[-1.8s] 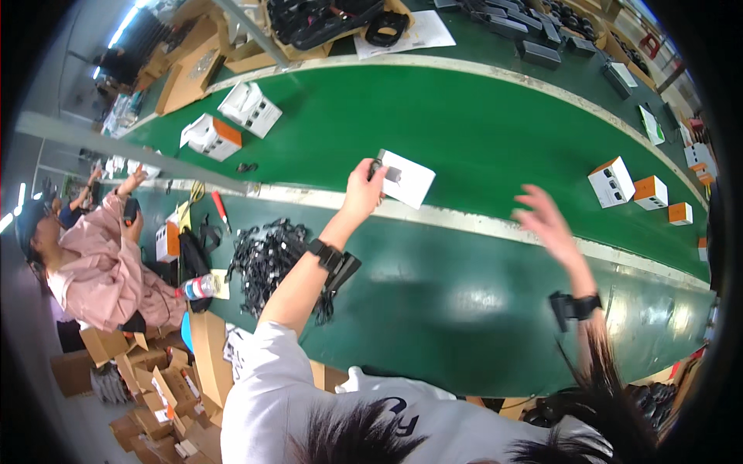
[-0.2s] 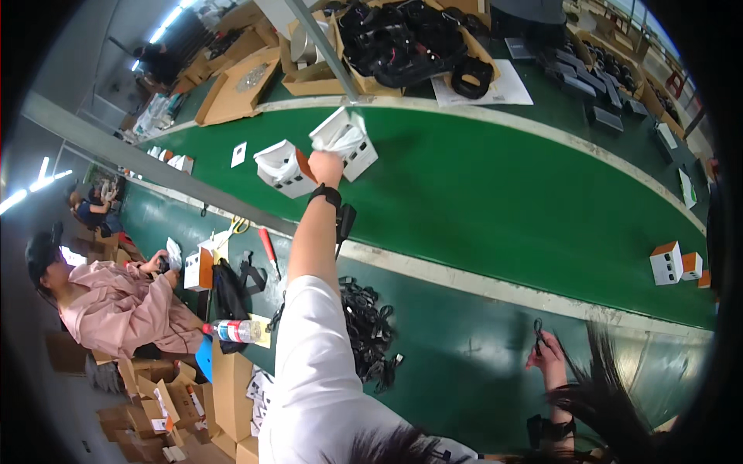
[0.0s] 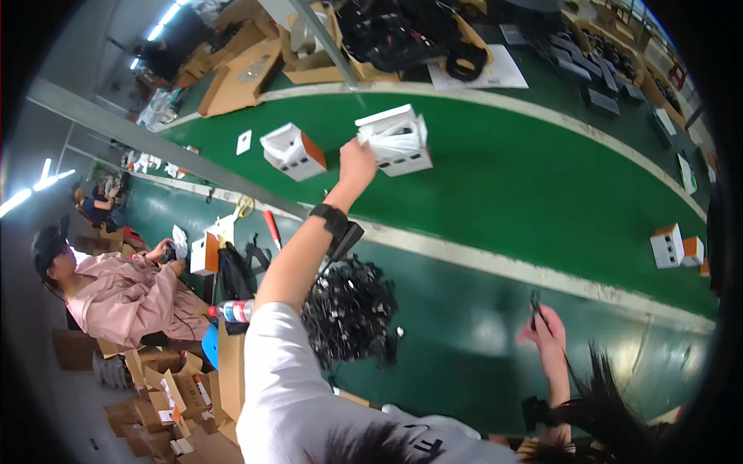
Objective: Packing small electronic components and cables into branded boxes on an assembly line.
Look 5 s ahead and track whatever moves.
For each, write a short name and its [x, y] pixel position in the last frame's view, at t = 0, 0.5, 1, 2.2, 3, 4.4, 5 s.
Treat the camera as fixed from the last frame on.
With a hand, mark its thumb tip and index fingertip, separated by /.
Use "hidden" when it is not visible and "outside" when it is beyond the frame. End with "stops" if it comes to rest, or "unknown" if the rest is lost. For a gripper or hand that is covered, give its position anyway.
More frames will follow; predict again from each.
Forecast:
white and orange product box: [395, 142] [498, 343] [517, 364] [525, 347] [542, 363] [537, 357] [510, 356]
coiled black cable: [535, 309] [510, 361] [505, 337] [505, 320] [521, 327] hidden hidden
left hand: [365, 142]/[365, 141] [465, 316]/[460, 311] [480, 328]/[478, 320] [488, 331]/[490, 323] [490, 336]/[499, 318] [497, 350]/[510, 332] [471, 357]/[471, 298]
right hand: [539, 316]/[531, 307] [504, 368]/[509, 358] [506, 351]/[511, 345] [517, 326]/[517, 321] [545, 334]/[552, 315] [524, 349]/[522, 334] [510, 348]/[510, 311]

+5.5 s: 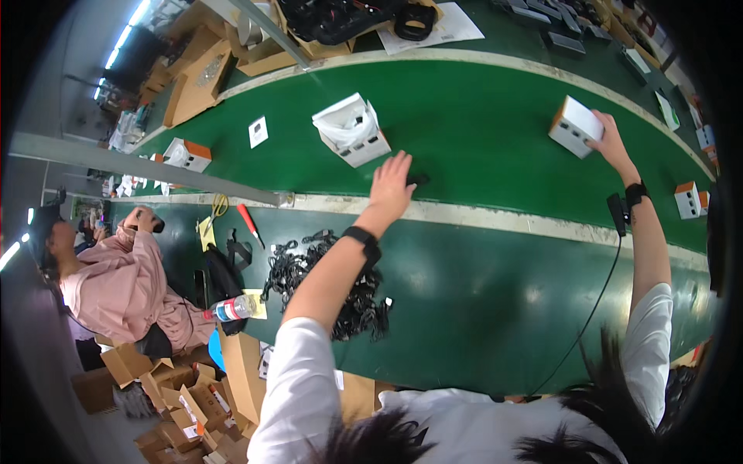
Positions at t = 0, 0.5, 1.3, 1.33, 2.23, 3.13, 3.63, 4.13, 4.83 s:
white and orange product box: [352, 131] [352, 131] [384, 122] [384, 122] [394, 121] [451, 102] [456, 118] [476, 124] [491, 125]
coiled black cable: [418, 179] [436, 141] [380, 120] [381, 119] hidden hidden [439, 125] hidden hidden
left hand: [412, 187]/[409, 160] [433, 134]/[429, 141] [373, 138]/[368, 138] [374, 137]/[371, 139] [396, 130]/[390, 127] [416, 136]/[421, 121] [431, 149]/[420, 134] [462, 154]/[448, 130] [469, 163]/[475, 148]
right hand: [591, 145]/[592, 113] [456, 144]/[446, 127] [399, 119]/[389, 111] [397, 119]/[387, 112] [411, 120]/[400, 122] [438, 121]/[437, 108] [458, 132]/[478, 93] [484, 147]/[473, 124] [500, 158]/[490, 138]

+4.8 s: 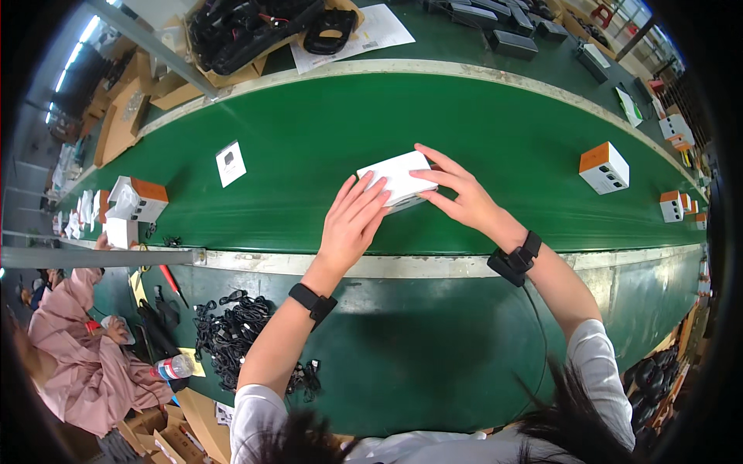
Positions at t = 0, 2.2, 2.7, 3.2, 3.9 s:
white and orange product box: [397, 182] [576, 187] stops
coiled black cable: [173, 241] [173, 241] [173, 241] [196, 255] [182, 216]
white printed leaflet: [231, 164] [277, 136] [204, 322] hidden hidden
left hand: [386, 210]/[392, 192] [304, 143]/[256, 135] [226, 341]/[224, 317] [205, 410]/[206, 406] [201, 220]/[199, 220]
right hand: [426, 198]/[412, 176] [614, 179]/[614, 151] [590, 157]/[583, 131] [226, 247]/[226, 229] [250, 206]/[252, 194]

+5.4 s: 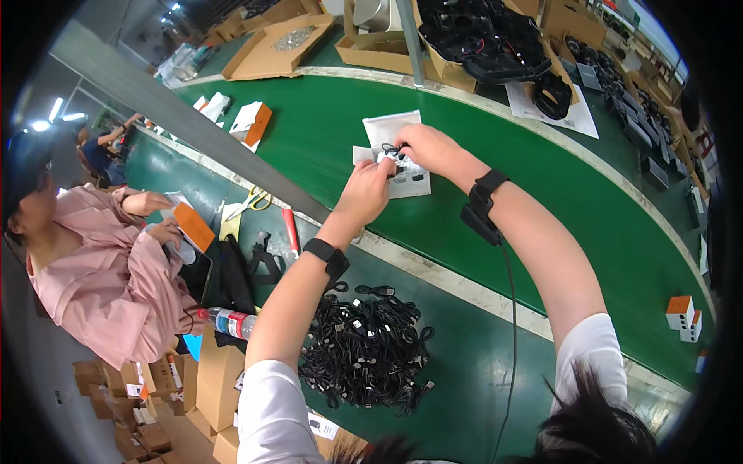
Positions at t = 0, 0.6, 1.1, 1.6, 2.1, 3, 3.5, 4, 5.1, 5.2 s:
white and orange product box: [397, 160] [415, 163] [428, 169] [446, 176] [458, 191] [479, 207] [486, 212] [583, 216] [602, 234] [602, 234]
coiled black cable: [392, 151] [412, 158] [446, 164] [446, 164] [446, 164] hidden hidden hidden hidden hidden
coiled black cable: hidden hidden hidden [422, 178] [432, 197] [459, 231] [473, 251] [412, 281] [455, 445] [454, 440]
left hand: [382, 178]/[391, 169] [396, 161]/[406, 153] [406, 170]/[420, 160] [405, 184]/[413, 168] [425, 198]/[437, 183] [430, 223]/[463, 206] [450, 235]/[482, 216] [404, 270]/[421, 253] [381, 439]/[384, 424] [363, 431]/[367, 418]
right hand: [403, 149]/[402, 146] [429, 158]/[415, 156] [442, 177]/[443, 159] [459, 185]/[457, 174] [472, 184]/[467, 153] [487, 217]/[476, 200] [489, 234]/[484, 203] [594, 232]/[598, 198] [467, 426]/[460, 413] [470, 422]/[458, 403]

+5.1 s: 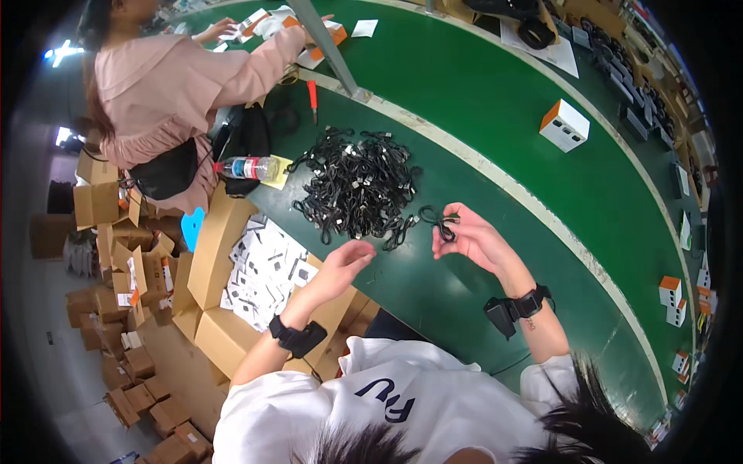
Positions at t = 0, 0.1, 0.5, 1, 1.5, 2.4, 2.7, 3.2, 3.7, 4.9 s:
coiled black cable: [440, 222] [439, 212] [437, 126] [392, 42] [378, 34] [350, 32] [347, 33] [344, 42] [359, 39] [370, 100]
coiled black cable: hidden hidden hidden hidden [346, 62] [335, 55] [337, 58] [337, 60] hidden [244, 126]
white printed leaflet: [365, 28] [365, 28] [365, 28] [365, 28] outside outside outside [333, 1] outside [317, 97]
white printed leaflet: hidden hidden hidden [328, 25] [328, 25] [328, 25] [334, 26] [337, 28] [346, 25] [311, 95]
left hand: [370, 257]/[373, 247] [354, 248]/[358, 242] [327, 139]/[331, 135] [355, 78]/[353, 66] [359, 80]/[350, 82] [349, 79]/[342, 79] [353, 78]/[347, 79] [355, 78]/[349, 79] unknown
right hand: [449, 224]/[443, 215] [452, 219]/[441, 205] [436, 129]/[437, 133] [382, 48]/[398, 43] [374, 36]/[384, 29] [348, 33]/[355, 28] [345, 37]/[351, 29] [342, 47]/[347, 36] [354, 43]/[361, 26] [350, 122]/[361, 102]

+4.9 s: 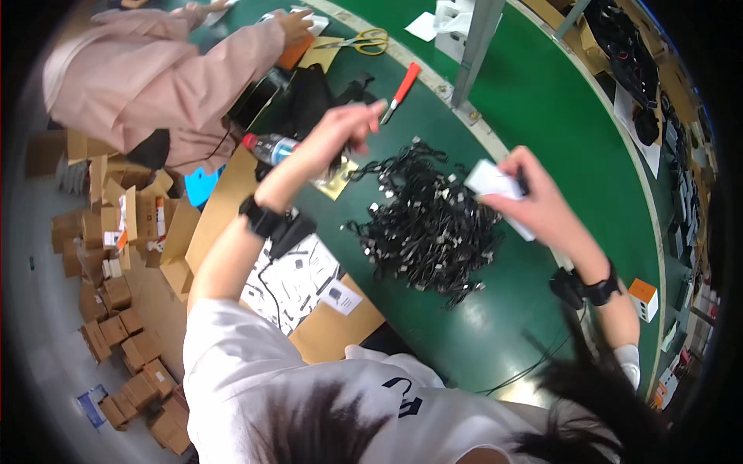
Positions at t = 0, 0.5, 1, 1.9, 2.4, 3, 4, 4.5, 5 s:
white and orange product box: [462, 26] [462, 26] [462, 26] [508, 64] [584, 254] [550, 363] [556, 343] [560, 335] [556, 327]
coiled black cable: [522, 183] [346, 303] [420, 320] [526, 62] [596, 243] [535, 380] [544, 326] [537, 310] hidden
coiled black cable: [340, 159] [327, 242] [322, 282] hidden hidden hidden hidden hidden hidden
white printed leaflet: [499, 195] [301, 318] hidden hidden hidden hidden hidden hidden hidden
white printed leaflet: [497, 195] [298, 333] hidden hidden hidden hidden hidden hidden hidden
left hand: [380, 114]/[375, 132] [287, 304]/[294, 306] [339, 286]/[328, 277] [295, 255]/[294, 257] [510, 285]/[513, 271] [503, 359]/[519, 336] [533, 326]/[529, 323] [532, 329]/[535, 322] [520, 313]/[518, 304]
right hand: [485, 197]/[506, 175] [332, 321]/[350, 291] [408, 321]/[424, 315] [516, 70]/[530, 76] [580, 255]/[587, 237] [535, 366]/[543, 377] [543, 336]/[553, 329] [527, 326]/[553, 308] [548, 329]/[546, 324]

